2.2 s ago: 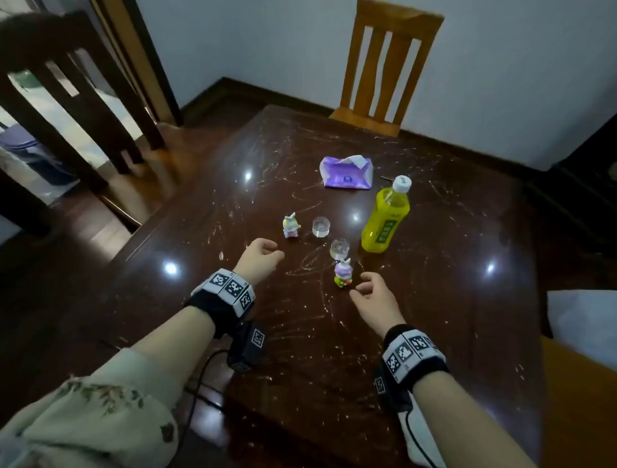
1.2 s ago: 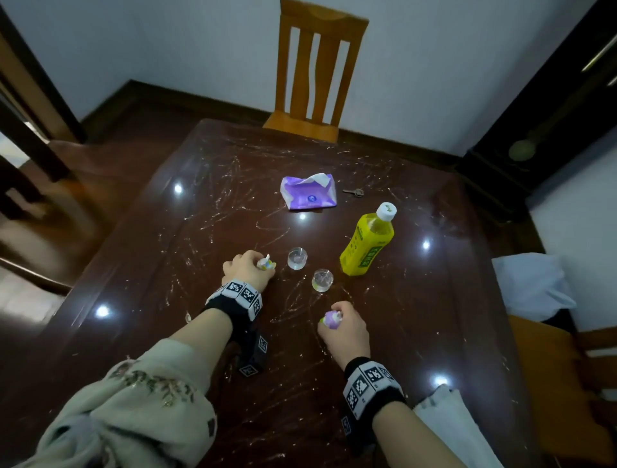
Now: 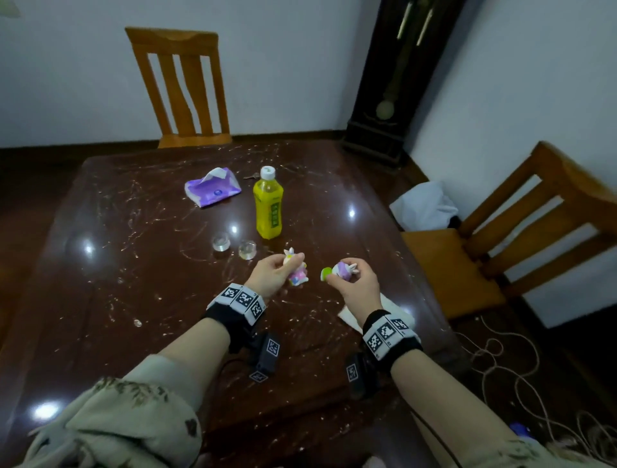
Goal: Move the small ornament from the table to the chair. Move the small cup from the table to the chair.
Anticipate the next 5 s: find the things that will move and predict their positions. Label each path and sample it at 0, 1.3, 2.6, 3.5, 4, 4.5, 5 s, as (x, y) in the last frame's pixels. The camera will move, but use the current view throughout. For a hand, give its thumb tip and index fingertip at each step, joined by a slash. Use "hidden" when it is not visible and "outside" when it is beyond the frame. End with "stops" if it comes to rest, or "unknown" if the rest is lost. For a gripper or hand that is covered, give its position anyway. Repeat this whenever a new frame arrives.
small white figurine: (296, 269) (485, 242) (448, 273) (457, 272) stops
small purple and green figurine: (339, 272) (540, 267) (475, 276) stops
left hand: (302, 254)/(303, 267) (496, 239)/(483, 243) (454, 271)/(446, 270) (468, 272)/(449, 263) (482, 214)/(464, 207) (478, 229)/(468, 225) (378, 335)/(374, 327)
right hand: (324, 275)/(338, 264) (525, 271)/(534, 267) (472, 280)/(472, 274) (488, 275)/(490, 259) (499, 219)/(495, 206) (481, 227)/(473, 233) (398, 307)/(390, 313)

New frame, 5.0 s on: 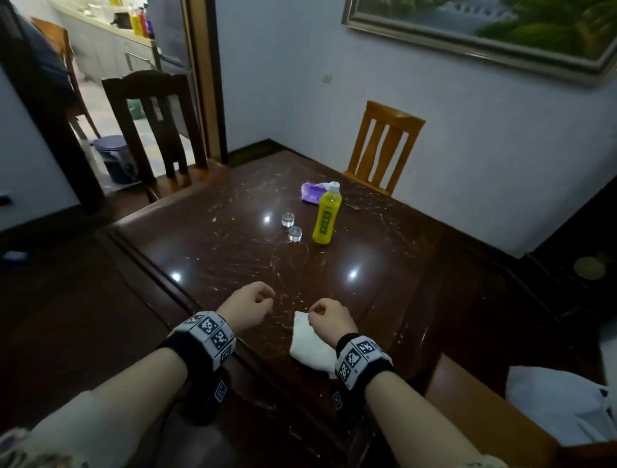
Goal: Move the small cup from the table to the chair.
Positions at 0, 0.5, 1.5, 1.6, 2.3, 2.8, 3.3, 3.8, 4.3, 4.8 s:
small clear glass cup: (287, 220) (287, 220) (287, 220) (287, 220) (289, 221) (288, 226) (345, 275) (448, 387) (501, 409) (487, 421)
small clear glass cup: (295, 234) (295, 234) (295, 234) (295, 234) (297, 229) (306, 240) (364, 323) outside outside outside
left hand: (271, 299)/(276, 296) (232, 257)/(238, 258) (276, 219)/(281, 214) (279, 219)/(284, 212) (291, 223)/(292, 216) (289, 230)/(291, 227) (348, 287)/(347, 281) (456, 412)/(450, 394) (518, 429)/(503, 413) (503, 441)/(490, 421)
right hand: (312, 312)/(304, 314) (290, 271)/(284, 272) (290, 230)/(307, 228) (287, 231)/(304, 230) (290, 229)/(303, 229) (298, 236)/(310, 245) (354, 319)/(363, 324) outside outside outside

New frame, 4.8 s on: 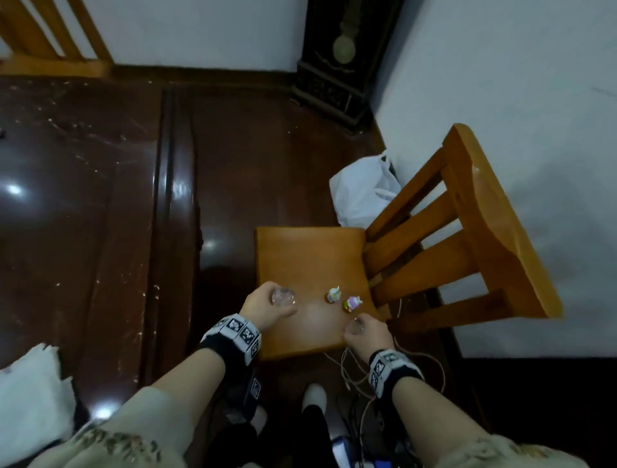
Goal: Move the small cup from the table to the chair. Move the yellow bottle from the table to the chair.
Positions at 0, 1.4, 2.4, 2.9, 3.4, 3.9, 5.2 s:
small clear glass cup: (282, 297) (318, 299) stops
small clear glass cup: (356, 326) (336, 314) stops
left hand: (297, 307)/(285, 294) (322, 300)/(319, 292) (280, 251)/(279, 246) outside outside outside outside
right hand: (346, 331)/(351, 328) (340, 319)/(335, 308) (323, 242)/(316, 243) (82, 299)/(85, 293) outside outside outside

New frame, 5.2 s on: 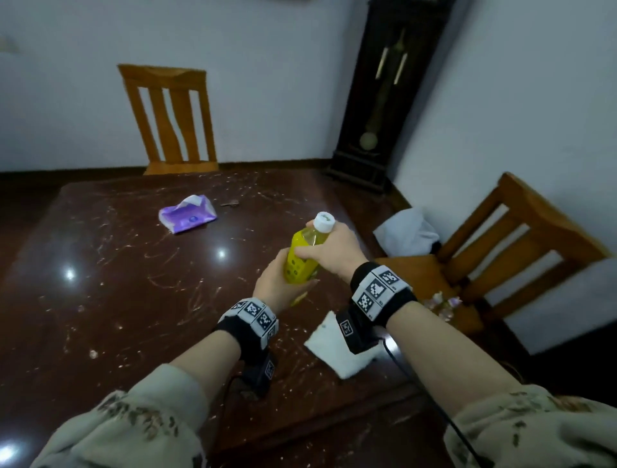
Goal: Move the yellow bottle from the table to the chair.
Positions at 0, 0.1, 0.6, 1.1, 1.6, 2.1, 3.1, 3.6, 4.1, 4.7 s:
yellow bottle: (305, 256) (335, 256) (477, 280) (489, 277) (468, 266) (447, 263) (444, 274) stops
left hand: (320, 282)/(300, 254) (349, 282)/(332, 255) (510, 299)/(490, 276) (515, 291)/(497, 273) (490, 271)/(475, 258) (438, 263)/(430, 260) (440, 256)/(438, 259) (424, 224)/(422, 227) (366, 262)/(367, 264) (310, 260)/(311, 260)
right hand: (295, 250)/(308, 234) (327, 251)/(341, 232) (513, 268)/(509, 260) (523, 258)/(522, 254) (493, 238)/(502, 239) (461, 248)/(468, 246) (456, 254)/(457, 248) (426, 216)/(421, 213) (370, 249)/(366, 249) (337, 233)/(334, 235)

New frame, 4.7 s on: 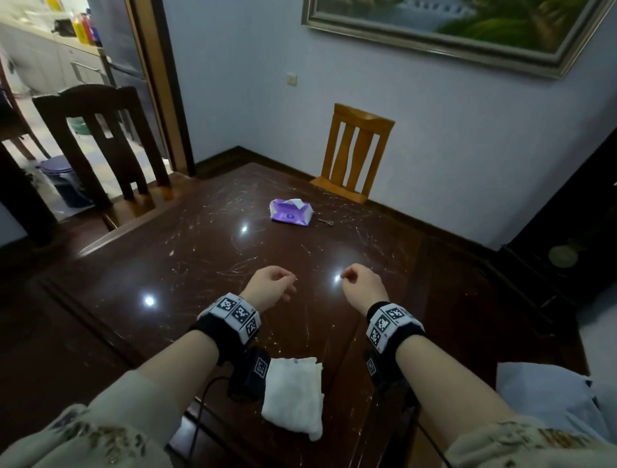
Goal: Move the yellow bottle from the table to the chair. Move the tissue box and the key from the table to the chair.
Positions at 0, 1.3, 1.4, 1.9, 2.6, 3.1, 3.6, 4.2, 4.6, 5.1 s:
purple tissue pack: (291, 211) (291, 211) (291, 211) (288, 213) (288, 203) (287, 209) (287, 208) (320, 305) (424, 436) outside
metal key: (327, 222) (327, 222) (327, 222) (327, 222) (325, 222) (319, 226) (311, 250) (347, 370) outside outside
left hand: (291, 275)/(295, 277) (263, 202)/(263, 203) (267, 205)/(264, 204) (273, 206)/(272, 207) (271, 203)/(270, 203) (271, 201)/(271, 204) (267, 208)/(264, 205) (293, 288)/(297, 285) (385, 403)/(390, 398) outside
right hand: (345, 277)/(339, 276) (298, 221)/(309, 220) (301, 219)/(314, 219) (301, 218)/(306, 219) (323, 221)/(331, 216) (319, 227)/(322, 227) (308, 250)/(312, 250) (343, 373)/(339, 377) outside outside

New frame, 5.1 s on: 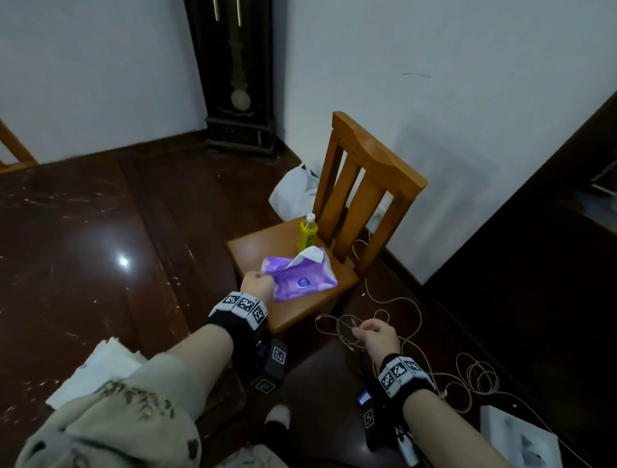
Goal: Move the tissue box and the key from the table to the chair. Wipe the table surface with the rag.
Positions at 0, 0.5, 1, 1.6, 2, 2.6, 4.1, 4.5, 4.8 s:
purple tissue pack: (299, 274) (282, 260) (279, 264) stops
metal key: (354, 325) (344, 272) (323, 269) (301, 283) (299, 287) stops
white rag: (96, 371) (96, 371) (96, 371) (96, 371) (96, 371) (96, 371) (96, 371) (111, 389) (85, 388)
left hand: (270, 285)/(268, 281) (264, 265)/(261, 271) (261, 272)/(261, 274) (266, 274)/(267, 275) (269, 274)/(264, 280) (269, 266)/(262, 269) (107, 378)/(116, 370) (38, 426)/(51, 413) (45, 386)/(58, 390)
right hand: (352, 332)/(357, 335) (343, 274)/(348, 275) (326, 274)/(331, 270) (306, 285)/(307, 284) (304, 288)/(303, 289) (313, 279)/(305, 272) (163, 342)/(160, 341) (129, 375)/(134, 374) (67, 378)/(68, 379)

